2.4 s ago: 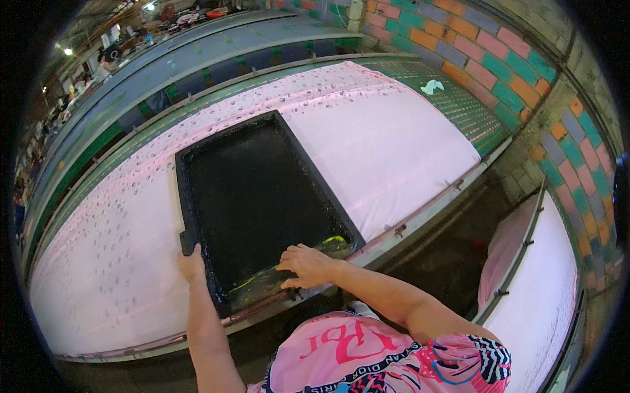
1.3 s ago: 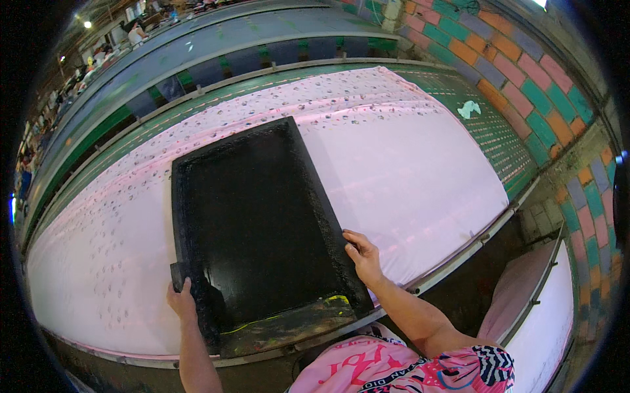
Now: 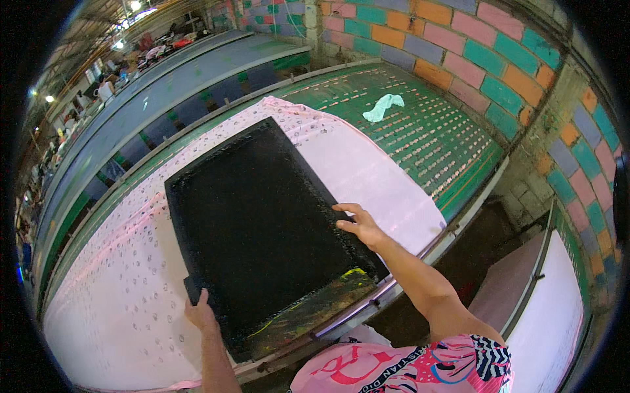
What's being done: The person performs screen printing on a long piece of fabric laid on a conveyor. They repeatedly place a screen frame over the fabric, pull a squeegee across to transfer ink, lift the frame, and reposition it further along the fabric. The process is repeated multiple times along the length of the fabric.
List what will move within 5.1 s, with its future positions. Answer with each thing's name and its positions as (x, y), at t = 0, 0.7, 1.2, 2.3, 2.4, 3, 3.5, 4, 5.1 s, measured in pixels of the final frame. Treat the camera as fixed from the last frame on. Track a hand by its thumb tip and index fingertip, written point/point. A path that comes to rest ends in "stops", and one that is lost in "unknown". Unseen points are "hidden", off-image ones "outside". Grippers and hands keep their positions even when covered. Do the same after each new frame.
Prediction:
black screen printing frame: (261, 228) (307, 209) (303, 219) (313, 225) (311, 225) (309, 224) (301, 219) (304, 220) (313, 222)
paint-stained wooden squeegee: (313, 313) (362, 290) (358, 295) (356, 286) (352, 279) (293, 194) (272, 157) (281, 159) (364, 279)
left hand: (204, 290)/(199, 292) (250, 277)/(242, 280) (255, 276)/(247, 280) (249, 266)/(246, 264) (248, 268)/(245, 266) (248, 279)/(243, 276) (250, 284)/(242, 282) (250, 283)/(241, 282) (253, 264)/(236, 265)
right hand: (335, 224)/(333, 208) (387, 207)/(383, 195) (384, 231)/(378, 214) (370, 288)/(351, 282) (362, 281)/(343, 275) (297, 197)/(285, 194) (276, 161)/(266, 157) (286, 160)/(279, 161) (360, 290)/(353, 278)

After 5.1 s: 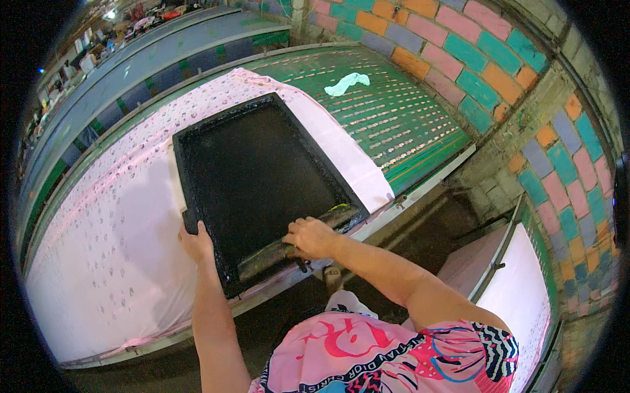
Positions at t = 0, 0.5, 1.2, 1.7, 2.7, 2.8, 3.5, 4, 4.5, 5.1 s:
black screen printing frame: (258, 185) (260, 176) (261, 177) (267, 169) (502, 162) (521, 176) (554, 240) (544, 253) (545, 256) (529, 266)
paint-stained wooden squeegee: (299, 243) (296, 253) (298, 256) (293, 248) (483, 196) (500, 199) (532, 217) (523, 223) (524, 222) (533, 218)
left hand: (198, 222)/(183, 222) (191, 231)/(181, 236) (191, 237)/(183, 240) (187, 228)/(184, 230) (448, 109)/(437, 101) (480, 122)/(472, 116) (548, 207)/(547, 206) (541, 225)/(541, 224) stops
right hand: (295, 254)/(288, 240) (335, 198)/(332, 180) (343, 190)/(340, 180) (345, 168)/(340, 152) (532, 207)/(532, 203) (543, 221)/(542, 220) (549, 265)/(545, 274) (536, 272)/(530, 283) (535, 273)/(528, 286) (528, 212)/(533, 215)

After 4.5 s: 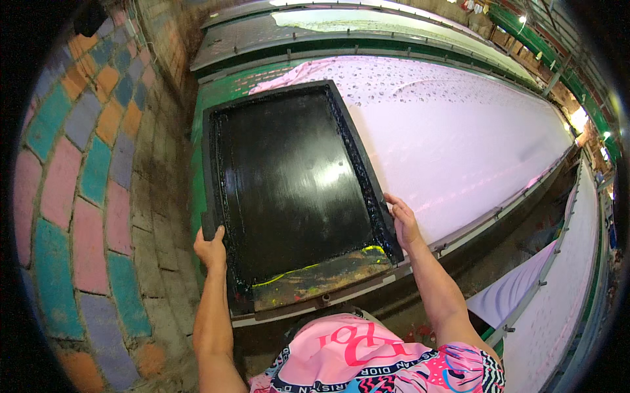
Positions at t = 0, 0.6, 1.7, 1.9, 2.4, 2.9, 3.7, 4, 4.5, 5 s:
black screen printing frame: (290, 189) (288, 194) (284, 200) (283, 198) (288, 191) (286, 190) (291, 198) (295, 196) (296, 192) (296, 189)
paint-stained wooden squeegee: (321, 278) (320, 279) (318, 255) (307, 214) (282, 136) (275, 116) (301, 195) (319, 252) (323, 274) (316, 280)
left hand: (221, 227)/(211, 224) (218, 233)/(209, 231) (219, 224)/(210, 221) (218, 227)/(209, 223) (213, 236)/(205, 233) (211, 240)/(204, 236) (217, 225)/(209, 224) (229, 222)/(210, 220) (222, 223)/(206, 227) (213, 230)/(202, 233)
right hand: (393, 205)/(385, 193) (334, 296)/(320, 284) (325, 261)/(307, 251) (308, 219)/(296, 212) (282, 139)/(273, 135) (283, 118)/(272, 113) (304, 196)/(295, 193) (321, 255)/(311, 249) (308, 298)/(310, 274) (372, 222)/(372, 198)

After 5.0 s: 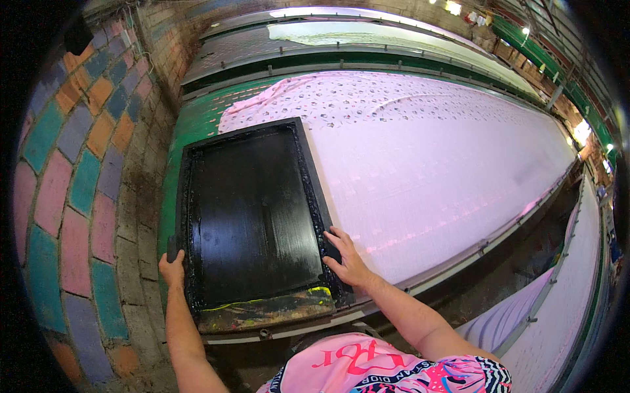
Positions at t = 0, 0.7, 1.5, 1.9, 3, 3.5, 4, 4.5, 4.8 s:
black screen printing frame: (252, 218) (257, 220) (348, 185) (419, 169) (429, 174) (440, 178) (443, 178) (439, 178) (435, 173)
paint-stained wooden squeegee: (268, 309) (271, 315) (369, 272) (444, 249) (475, 235) (473, 226) (465, 222) (425, 152) (407, 124)
left hand: (180, 251)/(172, 253) (182, 256)/(177, 254) (248, 218)/(242, 215) (350, 205)/(344, 203) (392, 207)/(381, 205) (400, 200)/(386, 200) (397, 197)/(384, 194) (394, 206)/(382, 201) (397, 208)/(383, 203)
right hand: (324, 258)/(326, 234) (339, 242)/(341, 226) (424, 190)/(418, 175) (472, 182)/(465, 176) (488, 243)/(481, 229) (478, 229)/(469, 224) (470, 226)/(463, 219) (427, 155)/(420, 151) (409, 127)/(402, 123)

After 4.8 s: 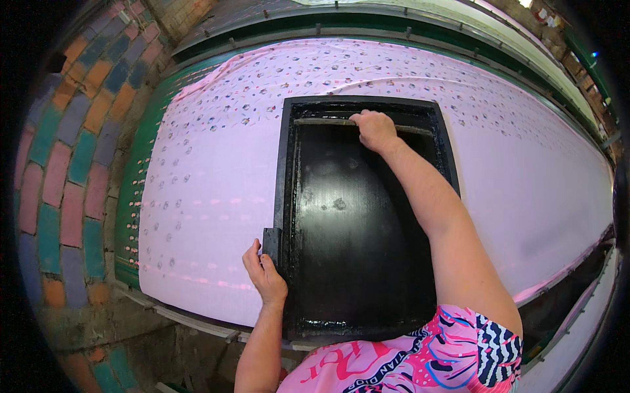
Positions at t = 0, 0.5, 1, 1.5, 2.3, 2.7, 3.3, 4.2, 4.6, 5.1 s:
black screen printing frame: (366, 214) (365, 207) (367, 223) (372, 228) (379, 221) (374, 219) (382, 218) (507, 204) (536, 204) (541, 203)
paint-stained wooden squeegee: (362, 124) (372, 111) (380, 157) (383, 286) (368, 312) (368, 316) (373, 322) (494, 287) (530, 280) (535, 276)
left hand: (263, 254)/(256, 240) (263, 256)/(256, 244) (263, 247)/(258, 236) (274, 234)/(263, 225) (268, 232)/(254, 230) (262, 237)/(250, 237) (267, 240)/(260, 238) (421, 218)/(416, 216) (487, 229)/(482, 227) (498, 229)/(493, 227)
right hand: (363, 128)/(354, 121) (378, 115)/(365, 108) (385, 164)/(373, 158) (386, 290)/(377, 282) (424, 306)/(430, 288) (443, 264)/(455, 241) (461, 256)/(461, 241) (548, 225)/(544, 208) (564, 227)/(558, 216) (565, 229)/(559, 217)

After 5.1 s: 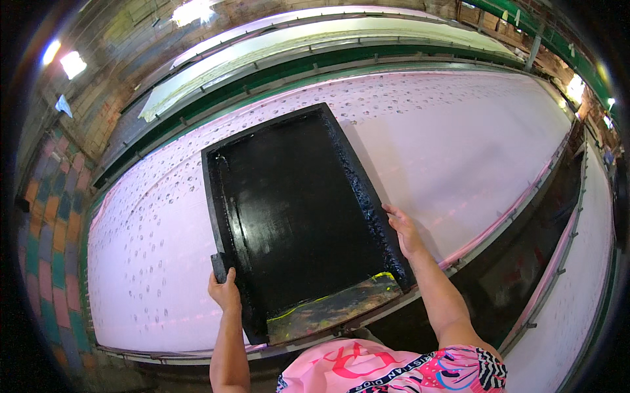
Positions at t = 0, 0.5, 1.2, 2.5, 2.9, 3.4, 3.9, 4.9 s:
black screen printing frame: (295, 216) (299, 221) (298, 232) (289, 221) (292, 221) (299, 230) (301, 232) (303, 222)
paint-stained wooden squeegee: (335, 308) (337, 308) (336, 299) (275, 152) (281, 146) (302, 209) (335, 290) (334, 306)
left hand: (232, 270)/(225, 269) (238, 269)/(232, 269) (228, 260)/(226, 258) (223, 277)/(222, 271) (223, 277)/(223, 273) (226, 266)/(224, 264) (238, 259)/(223, 259) (229, 266)/(223, 275)
right hand: (388, 219)/(383, 205) (365, 280)/(356, 260) (342, 303)/(328, 297) (280, 154)/(269, 152) (286, 148)/(278, 149) (306, 210)/(299, 210) (337, 294)/(326, 289) (376, 238)/(375, 215)

